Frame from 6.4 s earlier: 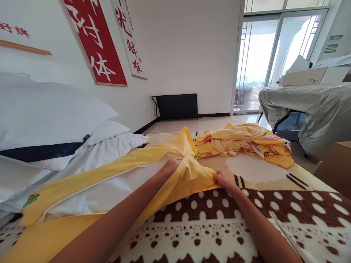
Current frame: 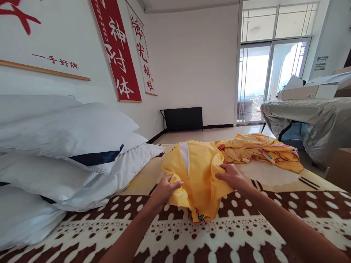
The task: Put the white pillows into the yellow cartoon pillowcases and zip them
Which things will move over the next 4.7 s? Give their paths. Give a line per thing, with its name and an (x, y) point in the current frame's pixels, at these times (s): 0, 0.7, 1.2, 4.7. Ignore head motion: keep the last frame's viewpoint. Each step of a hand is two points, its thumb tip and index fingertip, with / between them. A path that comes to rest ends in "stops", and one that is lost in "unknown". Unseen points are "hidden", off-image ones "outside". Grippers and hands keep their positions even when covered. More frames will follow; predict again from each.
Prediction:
yellow cartoon pillowcase: (197, 175) (197, 167) (194, 168) (216, 211)
white pillow: (185, 157) (185, 155) (185, 155) (242, 173)
left hand: (186, 183)/(185, 180) (199, 184)/(198, 178) (207, 198)/(196, 183) (147, 183)/(140, 194)
right hand: (215, 176)/(215, 172) (199, 184)/(196, 175) (203, 172)/(196, 166) (286, 194)/(286, 198)

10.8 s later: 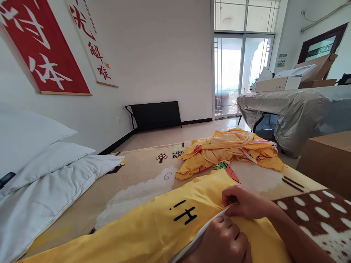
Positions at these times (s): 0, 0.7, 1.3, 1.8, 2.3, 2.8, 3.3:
white pillow: (199, 235) (220, 211) (185, 244) (177, 250) hidden hidden hidden
left hand: (247, 241)/(240, 248) (244, 246)/(238, 250) (226, 208)/(229, 206) (234, 223)/(233, 215) (233, 201)/(233, 193) (231, 213)/(233, 203) (225, 196)/(226, 185)
right hand: (229, 214)/(230, 211) (228, 196)/(230, 197) (218, 191)/(219, 190) (238, 190)/(228, 185) (225, 188)/(225, 181) (235, 184)/(227, 182) (226, 185)/(226, 179)

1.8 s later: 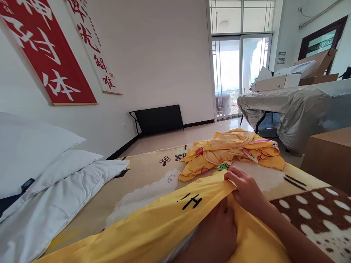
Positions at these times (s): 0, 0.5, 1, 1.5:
left hand: (233, 221)/(232, 214) (232, 199)/(232, 192) (231, 211)/(233, 202) (225, 196)/(226, 185)
right hand: (237, 190)/(226, 185) (224, 188)/(224, 181) (234, 184)/(227, 182) (226, 185)/(225, 179)

